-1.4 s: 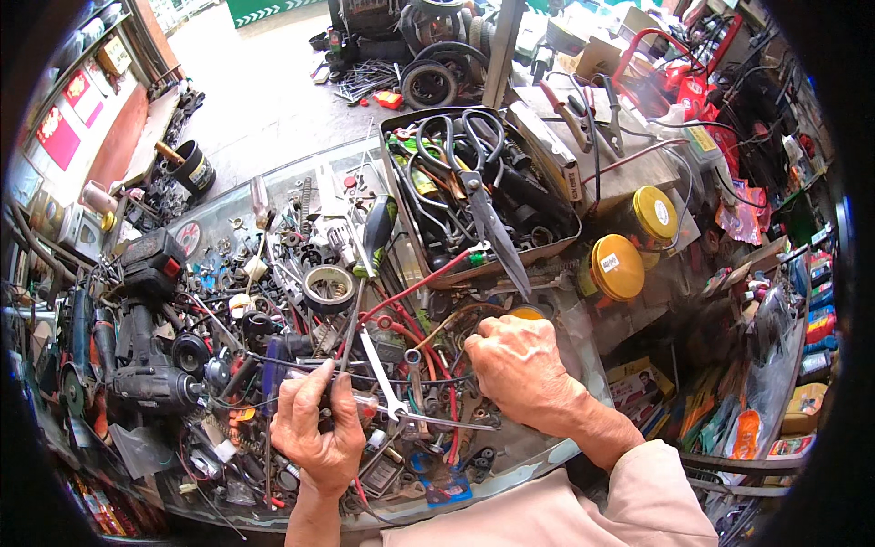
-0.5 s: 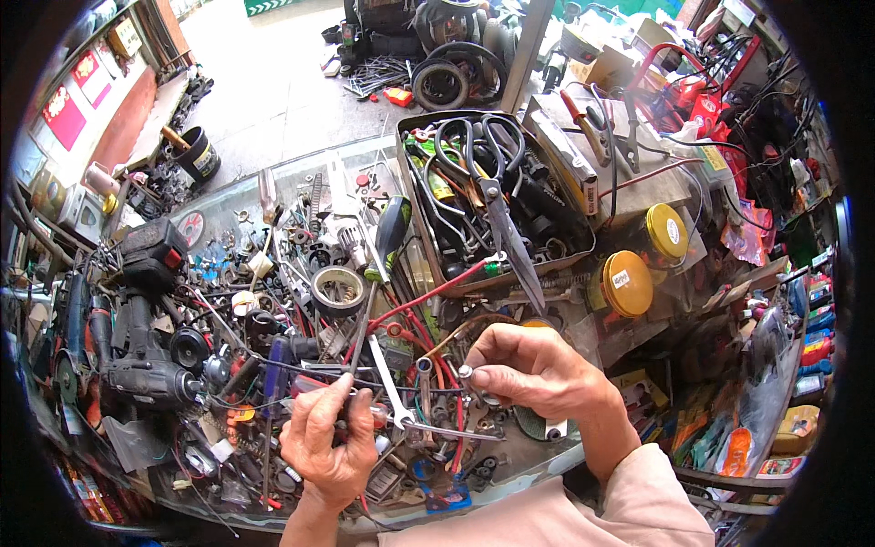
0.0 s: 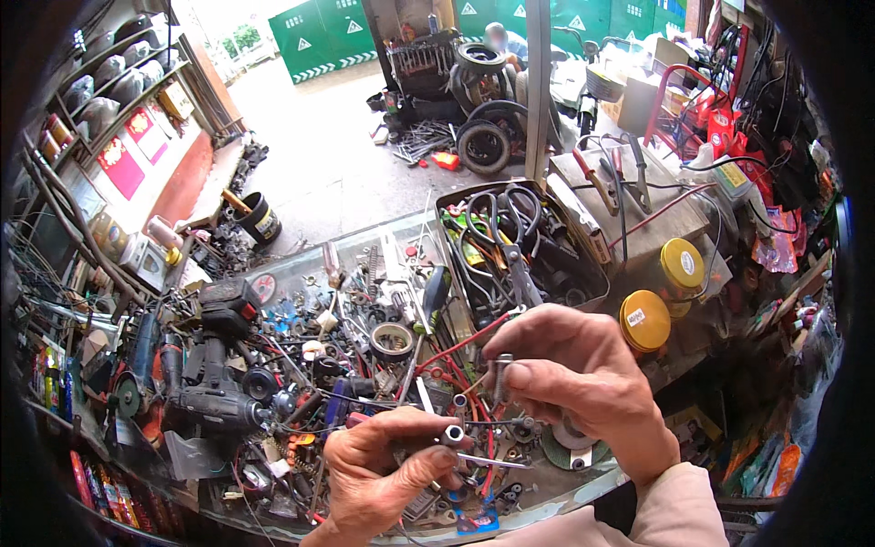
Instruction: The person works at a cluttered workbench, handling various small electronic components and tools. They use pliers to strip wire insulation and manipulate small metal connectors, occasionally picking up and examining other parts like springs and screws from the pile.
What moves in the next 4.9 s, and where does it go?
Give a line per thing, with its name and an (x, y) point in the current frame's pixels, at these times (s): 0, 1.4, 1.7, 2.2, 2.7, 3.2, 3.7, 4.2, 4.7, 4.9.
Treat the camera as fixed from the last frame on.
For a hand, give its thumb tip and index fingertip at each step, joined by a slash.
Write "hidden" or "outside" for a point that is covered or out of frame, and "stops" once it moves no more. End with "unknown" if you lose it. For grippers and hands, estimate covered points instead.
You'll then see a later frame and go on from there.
long hexagonal metal sleeve nut: (451, 438) (439, 412) (430, 417) (426, 418) (389, 388) (396, 387) (433, 384) (445, 379) (428, 398) (421, 394)
short silver bolt: (502, 376) (456, 402) (452, 405) (450, 402) hidden hidden hidden hidden hidden hidden
silver bolt with washer: hidden hidden hidden hidden hidden hidden (486, 376) (458, 383) (446, 371) (444, 375)
left hand: (454, 450)/(446, 421) (448, 416)/(444, 387) (451, 416)/(448, 389) (455, 420)/(441, 392) (401, 396)/(383, 371) (404, 394)/(388, 370) (442, 394)/(437, 371) (444, 386)/(455, 372) (412, 394)/(432, 377) (403, 390)/(426, 373)
right hand: (506, 374)/(480, 347) (466, 418)/(462, 384) (460, 408)/(471, 397) (456, 399)/(476, 388) (507, 405)/(516, 390) (496, 411)/(501, 397) (498, 375)/(494, 378) (461, 402)/(463, 371) (448, 372)/(456, 342) (447, 389)/(455, 350)

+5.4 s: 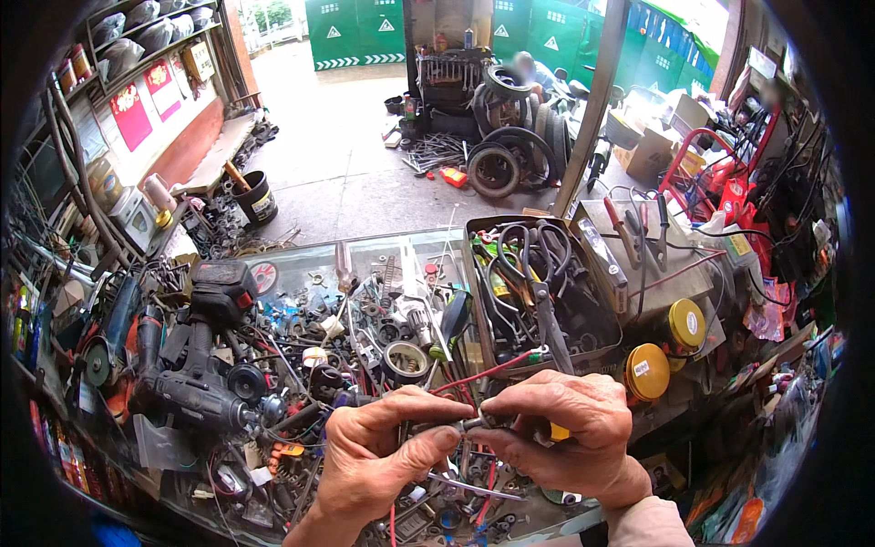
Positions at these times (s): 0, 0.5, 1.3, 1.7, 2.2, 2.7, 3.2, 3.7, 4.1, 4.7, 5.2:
long hexagonal metal sleeve nut: (437, 428) (419, 433) (413, 419) (443, 411) (449, 412) (447, 424) (439, 422) (441, 423) stops
silver bolt with washer: (479, 423) (462, 420) (465, 394) (491, 410) (472, 404) (478, 411) (475, 410) (473, 409) (479, 408) stops
left hand: (455, 432)/(456, 403) (453, 434)/(432, 413) (446, 407)/(424, 386) (462, 407)/(455, 376) (467, 419)/(456, 386) (472, 436)/(456, 402) (463, 426)/(447, 402) (468, 428)/(450, 404) stops
right hand: (480, 438)/(489, 401) (471, 426)/(456, 389) (484, 370)/(463, 371) (514, 380)/(500, 377) (475, 406)/(488, 385) (484, 398)/(477, 385) (482, 404)/(481, 388) (477, 407)/(491, 402) (484, 405)/(491, 396) (484, 401)/(485, 397) (481, 407)/(488, 406)

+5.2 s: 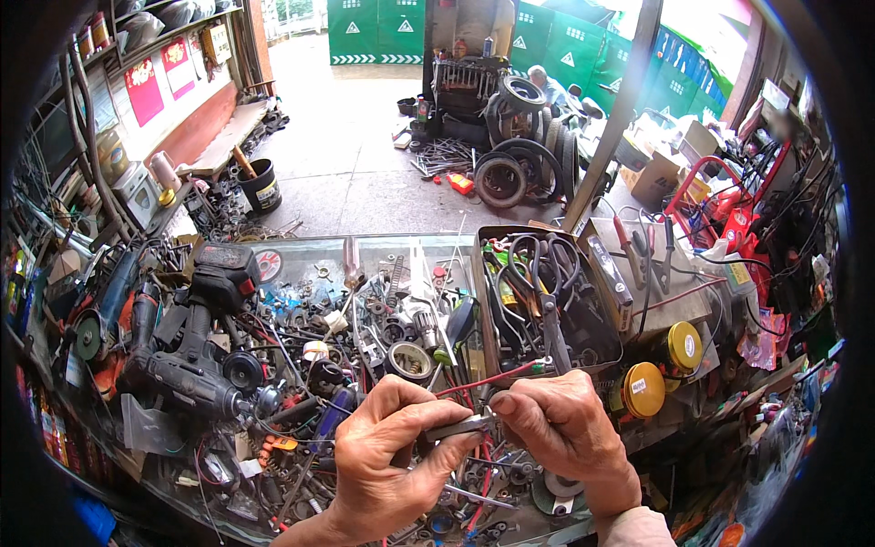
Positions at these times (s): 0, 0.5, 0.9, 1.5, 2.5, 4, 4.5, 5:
long hexagonal metal sleeve nut: (454, 428) (450, 428) (455, 424) (430, 428) (443, 401) (448, 414) (444, 427) (449, 426)
silver bolt with washer: (489, 418) (491, 416) (491, 416) (466, 419) (470, 400) (481, 414) (485, 421) (488, 420)
left hand: (473, 436)/(462, 411) (472, 436)/(461, 412) (456, 427)/(457, 407) (447, 429)/(444, 408) (443, 412)/(436, 378) (468, 433)/(470, 392) (465, 440)/(463, 408) (467, 441)/(465, 411)
right hand: (492, 412)/(496, 411) (496, 405)/(493, 406) (496, 405)/(490, 404) (487, 411)/(485, 405) (480, 365)/(458, 417) (484, 425)/(490, 397) (476, 430)/(494, 404) (480, 429)/(498, 410)

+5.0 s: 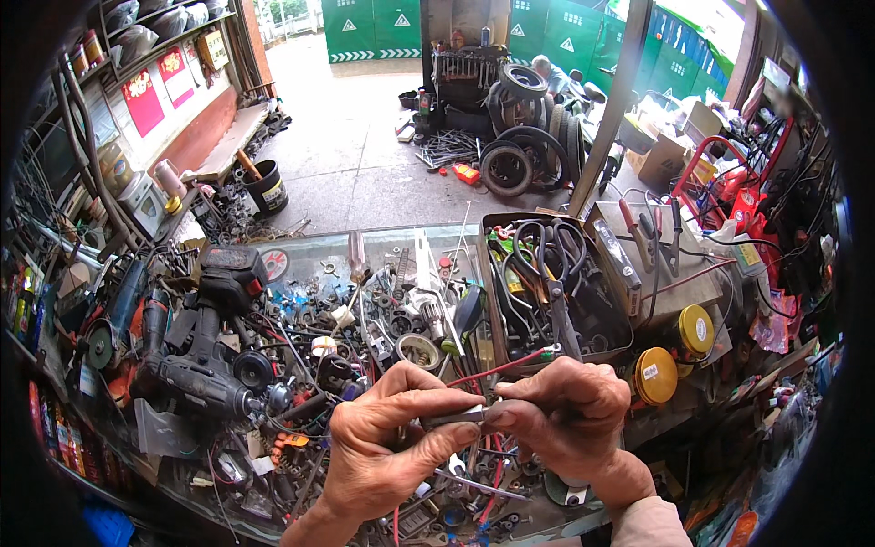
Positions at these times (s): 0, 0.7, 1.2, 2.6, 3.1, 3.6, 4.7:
long hexagonal metal sleeve nut: (453, 417) (231, 420) (178, 437) (264, 512) (273, 511) (261, 520) (254, 511)
silver bolt with washer: (491, 410) (507, 421) hidden hidden hidden hidden hidden
left hand: (471, 433)/(469, 402) (167, 429)/(237, 370) (148, 451)/(176, 369) (260, 514)/(258, 497) (269, 513)/(264, 497) (254, 527)/(248, 505) (252, 515)/(245, 493)
right hand: (483, 420)/(502, 400) (519, 431)/(524, 416) (541, 450)/(552, 437) (391, 489)/(378, 471) outside/(412, 524) (545, 508)/(541, 485) (543, 486)/(550, 475)

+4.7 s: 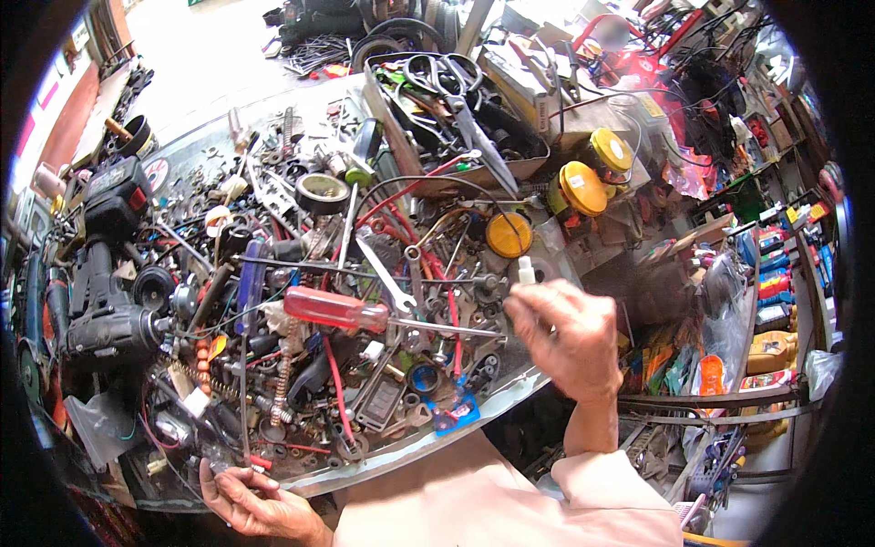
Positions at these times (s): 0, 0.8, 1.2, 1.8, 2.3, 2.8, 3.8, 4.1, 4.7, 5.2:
long hexagonal metal sleeve nut: (219, 472) (223, 463) (225, 458) (224, 460) (225, 461) (223, 462) (232, 460) (235, 460) (256, 450) (247, 447)
red-handled screwdriver: (362, 316) (363, 313) (397, 215) (409, 220) stops
silver open-end wrench: (384, 275) (384, 275) (442, 237) hidden hidden hidden hidden hidden hidden hidden
long coil spring: (283, 383) (283, 383) (283, 383) (283, 383) (283, 383) (283, 383) (283, 383) (322, 287) (343, 277) (383, 272)
black angled spark plug cap: (314, 375) (314, 375) (314, 375) (314, 375) (314, 375) (314, 375) (314, 375) (329, 362) (360, 337) (387, 314)
small shiny metal socket: hidden hidden (416, 328) (419, 321) (421, 315) (486, 253) hidden hidden hidden hidden
left hand: (219, 479)/(201, 454) (221, 472)/(205, 452) (222, 468)/(207, 451) (222, 468)/(208, 449) (223, 469)/(210, 449) (221, 468)/(207, 449) (236, 464)/(214, 449) (239, 463)/(216, 450) (261, 450)/(242, 439) (251, 449)/(234, 436)
right hand: (514, 310)/(518, 292) (446, 337)/(457, 329) (480, 259)/(483, 246) (394, 350)/(413, 325) (434, 327)/(437, 313) (502, 263)/(503, 252) (369, 395)/(311, 362) (356, 404)/(304, 372) (386, 374)/(363, 359) (431, 363)/(400, 340)

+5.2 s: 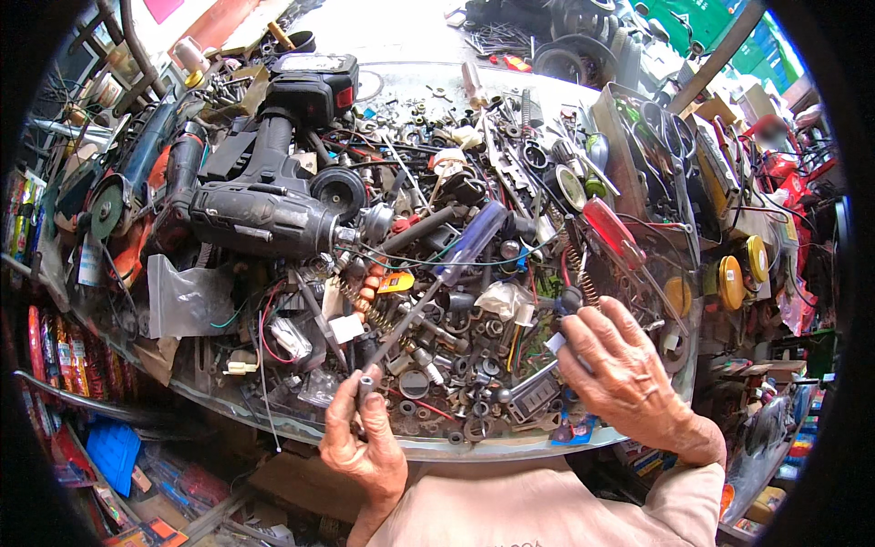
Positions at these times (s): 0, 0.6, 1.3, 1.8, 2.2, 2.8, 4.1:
long hexagonal metal sleeve nut: (365, 391) (315, 304) (319, 320) (320, 312) (312, 302) (315, 304) (311, 318)
long coil spring: (584, 283) (557, 294) stops
black angled spark plug cap: (570, 321) (567, 360) stops
spark plug: hidden (419, 314) (561, 290) (582, 270) (584, 258) (584, 258) hidden
left hand: (370, 395)/(353, 374) (324, 308)/(308, 281) (333, 314)/(311, 293) (311, 322)/(306, 293) stops
right hand: (583, 378)/(570, 348) (451, 347)/(459, 333) (582, 308)/(591, 297) (598, 289)/(607, 273) (556, 346)/(551, 319) (482, 382)/(493, 366) (487, 382)/(486, 369)

